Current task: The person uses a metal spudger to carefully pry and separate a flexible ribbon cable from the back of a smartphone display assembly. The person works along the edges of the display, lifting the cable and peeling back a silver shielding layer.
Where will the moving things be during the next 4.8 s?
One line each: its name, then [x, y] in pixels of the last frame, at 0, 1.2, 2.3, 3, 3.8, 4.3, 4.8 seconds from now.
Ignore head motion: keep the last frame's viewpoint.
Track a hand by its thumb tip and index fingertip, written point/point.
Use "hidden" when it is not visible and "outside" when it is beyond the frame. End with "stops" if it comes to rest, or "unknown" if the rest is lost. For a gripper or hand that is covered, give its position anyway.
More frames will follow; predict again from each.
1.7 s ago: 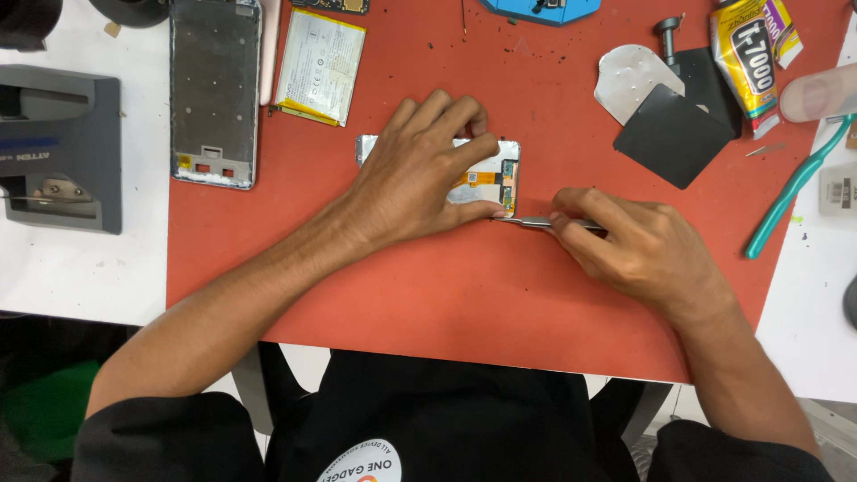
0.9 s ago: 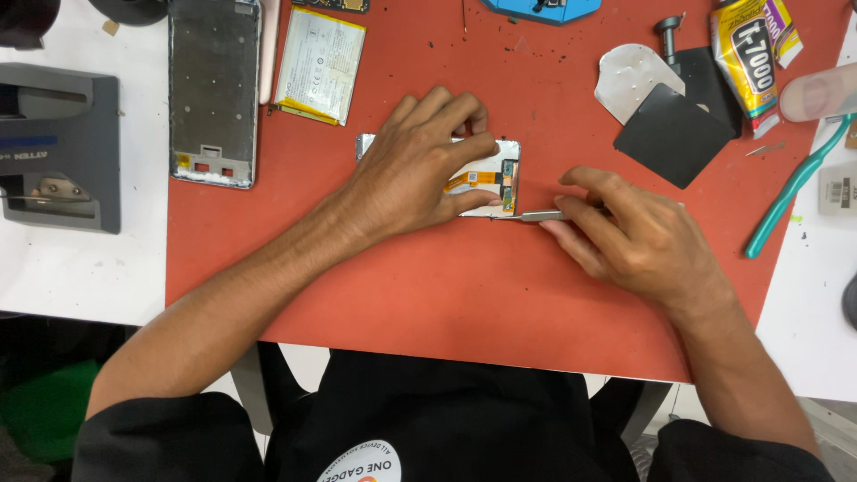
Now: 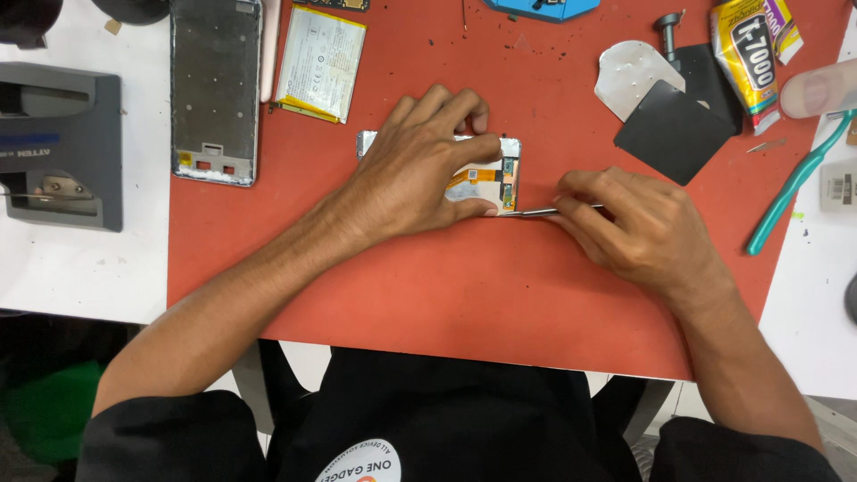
thin metal spudger: [573, 209] [583, 207] [582, 217] [587, 230] [584, 207] [577, 212] [572, 215]
left hand: [489, 217]/[485, 162] [481, 205]/[487, 160] [481, 200]/[504, 183] [521, 258]/[508, 248] [460, 104]/[473, 51] [474, 209]/[491, 139] [478, 208]/[492, 140]
right hand: [556, 198]/[569, 207] [540, 217]/[555, 203] [551, 199]/[530, 208] [531, 251]/[563, 252] [539, 203]/[528, 203] [533, 205]/[525, 205] [530, 209]/[523, 209]

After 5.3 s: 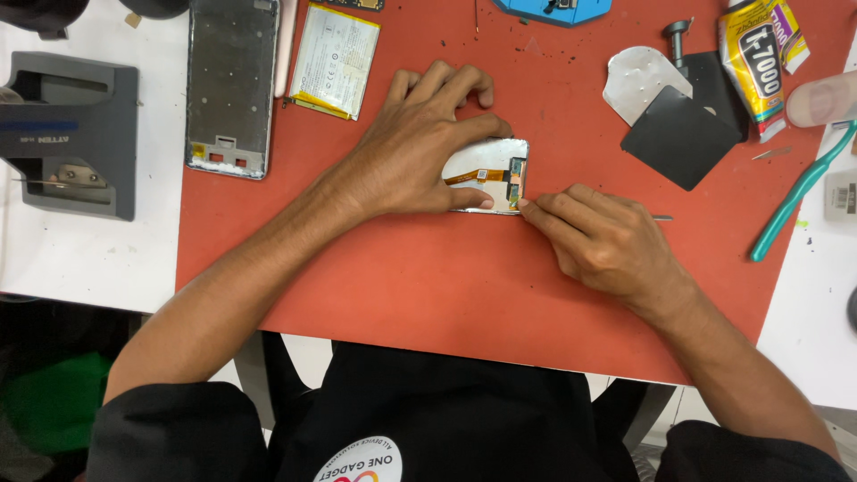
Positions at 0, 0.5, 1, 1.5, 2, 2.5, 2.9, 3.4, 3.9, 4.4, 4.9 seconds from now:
thin metal spudger: [580, 216] [581, 222] [575, 220] [577, 221] [576, 227] [576, 231] [577, 232] [579, 235] [585, 225] [595, 226] [597, 224]
left hand: [488, 207]/[499, 140] [486, 208]/[499, 141] [486, 208]/[499, 141] [483, 209]/[509, 155] stops
right hand: [540, 210]/[528, 207] [544, 213]/[529, 210] [538, 209]/[533, 214] [538, 214]/[530, 209] [543, 215]/[526, 210] [533, 217]/[532, 215] [534, 216]/[539, 221] [536, 219]/[541, 227] [535, 216]/[531, 216] stops

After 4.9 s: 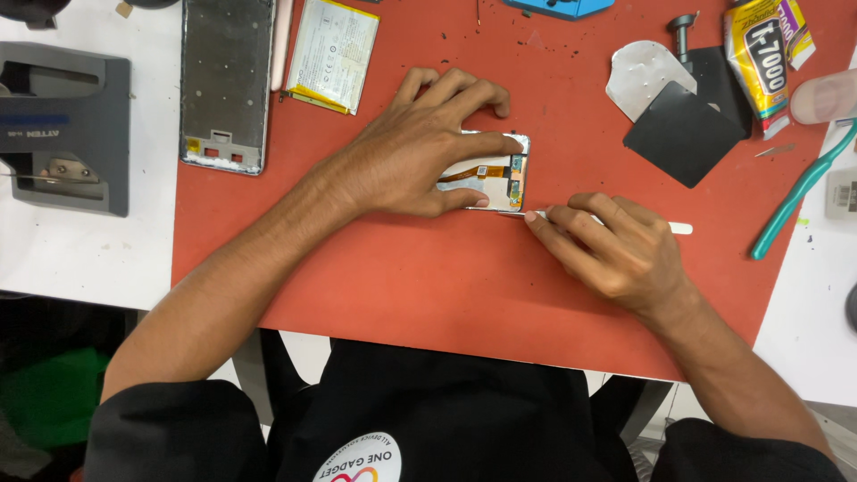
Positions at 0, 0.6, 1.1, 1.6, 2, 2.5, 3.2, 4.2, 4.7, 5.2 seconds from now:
thin metal spudger: [599, 221] [595, 221] [594, 223] [590, 225] [588, 221] [588, 217] [585, 210] stops
right hand: [550, 207]/[536, 216] [545, 211]/[535, 218] [545, 208]/[532, 208] [549, 210]/[541, 217] [536, 214]/[551, 209] [555, 198]/[549, 207] [547, 209]/[559, 198] [550, 207]/[559, 195] stops

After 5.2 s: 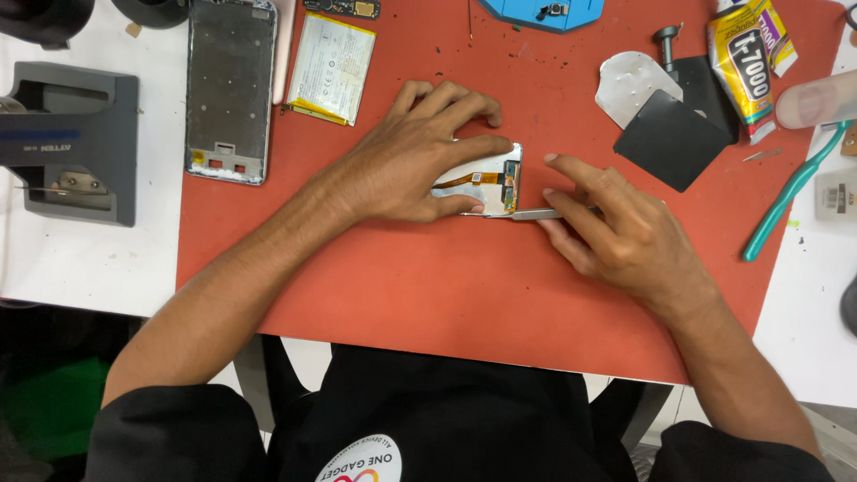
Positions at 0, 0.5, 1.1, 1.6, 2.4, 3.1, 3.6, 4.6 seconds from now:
right hand: [545, 211]/[555, 198] [548, 209]/[556, 198] [567, 198]/[557, 212] [560, 194]/[575, 223] [540, 212]/[551, 195] [532, 210]/[547, 192] [538, 211]/[549, 198] [531, 209]/[547, 205]

